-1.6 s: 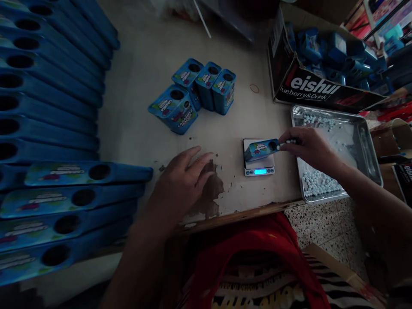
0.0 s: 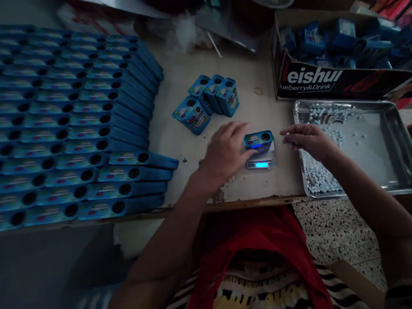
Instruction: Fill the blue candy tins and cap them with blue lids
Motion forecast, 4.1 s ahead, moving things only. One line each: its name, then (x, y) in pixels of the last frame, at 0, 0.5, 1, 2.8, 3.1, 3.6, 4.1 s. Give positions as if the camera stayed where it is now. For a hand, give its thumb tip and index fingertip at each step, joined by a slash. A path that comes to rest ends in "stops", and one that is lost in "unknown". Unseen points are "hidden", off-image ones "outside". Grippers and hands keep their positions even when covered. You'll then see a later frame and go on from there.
blue candy tin: (258, 142) (159, 121) (163, 151) (150, 147) stops
blue candy tin: (191, 115) (196, 115) (197, 118) (261, 143) stops
left hand: (256, 149)/(257, 126) (163, 123)/(169, 106) (162, 149)/(172, 139) (218, 169)/(225, 161) (217, 166)/(228, 158) (210, 168)/(217, 161) (211, 167)/(217, 158)
right hand: (285, 138)/(284, 134) (214, 110)/(210, 106) (203, 113)/(205, 109) unknown

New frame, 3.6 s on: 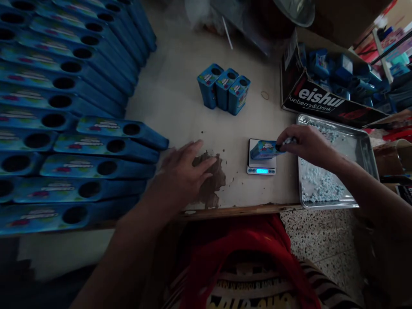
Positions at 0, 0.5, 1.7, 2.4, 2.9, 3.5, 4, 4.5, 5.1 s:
left hand: (205, 169)/(212, 161) (206, 167)/(214, 157) (231, 162)/(237, 148) (225, 161)/(231, 146) (217, 168)/(226, 154) (218, 165)/(221, 153) (231, 169)/(240, 159) (224, 171)/(234, 162) (233, 163)/(237, 148)
right hand: (282, 146)/(276, 146) (280, 148)/(274, 147) (275, 144)/(278, 146) (302, 149)/(302, 146) (284, 147)/(278, 153) (321, 126)/(321, 126) (310, 152)/(312, 149) (321, 153)/(324, 153) (291, 144)/(290, 146)

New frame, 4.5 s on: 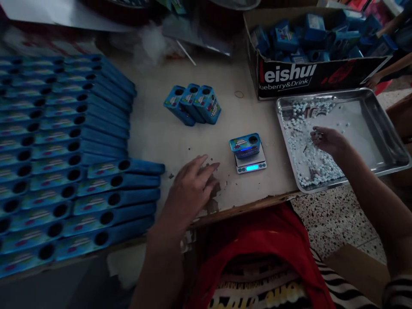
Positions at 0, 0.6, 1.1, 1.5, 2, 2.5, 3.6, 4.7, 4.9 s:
blue candy tin: (245, 145) (245, 145) (245, 145) (245, 145) (245, 145) (245, 145) (245, 146) (133, 147) (131, 148)
blue candy tin: (208, 104) (208, 104) (208, 104) (208, 104) (208, 104) (208, 104) (208, 104) (230, 116) (250, 138)
left hand: (212, 176)/(221, 165) (218, 167)/(218, 152) (214, 168)/(217, 153) (213, 169)/(216, 156) (214, 167)/(217, 156) (225, 160)/(222, 140) (238, 152)/(237, 130) (123, 147)/(132, 136) unknown
right hand: (314, 128)/(317, 128) (259, 130)/(262, 133) (252, 138)/(248, 136) (241, 138)/(247, 138) (260, 126)/(266, 126) (248, 135)/(247, 134) (249, 139)/(251, 139) (235, 112)/(238, 113) (254, 133)/(255, 134)

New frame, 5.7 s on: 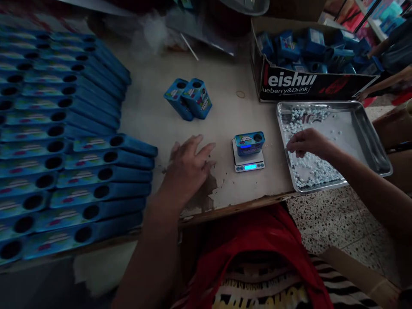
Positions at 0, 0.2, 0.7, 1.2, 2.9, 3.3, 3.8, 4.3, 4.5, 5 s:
left hand: (210, 158)/(214, 145) (206, 161)/(211, 147) (202, 164)/(206, 145) (202, 165)/(208, 149) (211, 170)/(219, 156) (205, 170)/(214, 156) (201, 167)/(206, 154) (234, 141)/(236, 134) (238, 139)/(241, 133) (255, 134)/(255, 132)
right hand: (285, 148)/(289, 147) (276, 142)/(279, 139) (261, 136)/(266, 131) (260, 134)/(254, 138) (307, 134)/(311, 134) (260, 137)/(262, 136) (258, 131)/(259, 128) (295, 138)/(297, 139) (290, 142)/(291, 141) (280, 134)/(277, 135)

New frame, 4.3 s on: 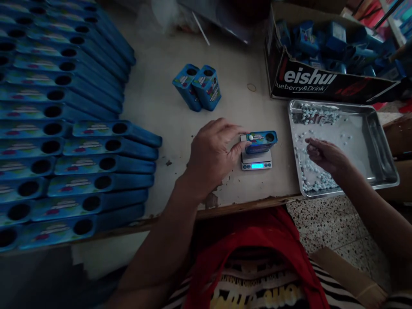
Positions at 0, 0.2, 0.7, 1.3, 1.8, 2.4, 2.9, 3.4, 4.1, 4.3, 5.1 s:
left hand: (246, 139)/(249, 132) (249, 137)/(253, 131) (267, 133)/(268, 132) (224, 142)/(225, 134) (217, 153)/(220, 142) (225, 154)/(228, 142) (220, 154)/(223, 143) (226, 156)/(230, 147) (230, 154)/(233, 143) (240, 152)/(243, 138) (241, 146)/(244, 127)
right hand: (306, 141)/(307, 141) (301, 144)/(301, 143) (294, 136)/(289, 136) (266, 141)/(267, 131) (306, 147)/(308, 140) (271, 136)/(271, 135) (272, 134)/(265, 136) (308, 150)/(308, 149) (303, 155)/(302, 151) (309, 151)/(309, 151) (270, 125)/(277, 132)

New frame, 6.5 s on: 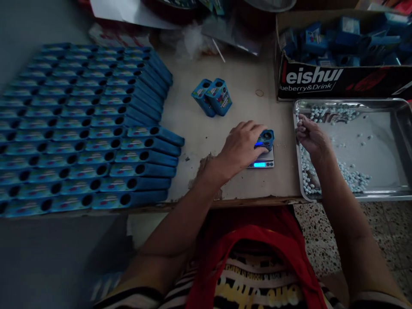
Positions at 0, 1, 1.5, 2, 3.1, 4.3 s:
blue candy tin: (264, 140) (170, 96) (162, 120) hidden hidden (155, 121)
blue candy tin: (219, 96) (219, 96) (229, 99) (259, 143) stops
blue candy tin: (203, 96) (203, 96) (203, 96) (207, 97) (244, 114) (244, 114)
left hand: (263, 148)/(267, 129) (178, 102)/(182, 85) (164, 118)/(173, 112) (213, 97)/(193, 74) unknown
right hand: (298, 116)/(300, 116) (240, 95)/(235, 88) (234, 95)/(237, 97) (266, 143)/(267, 142) (337, 190)/(329, 163) (313, 140)/(317, 140)

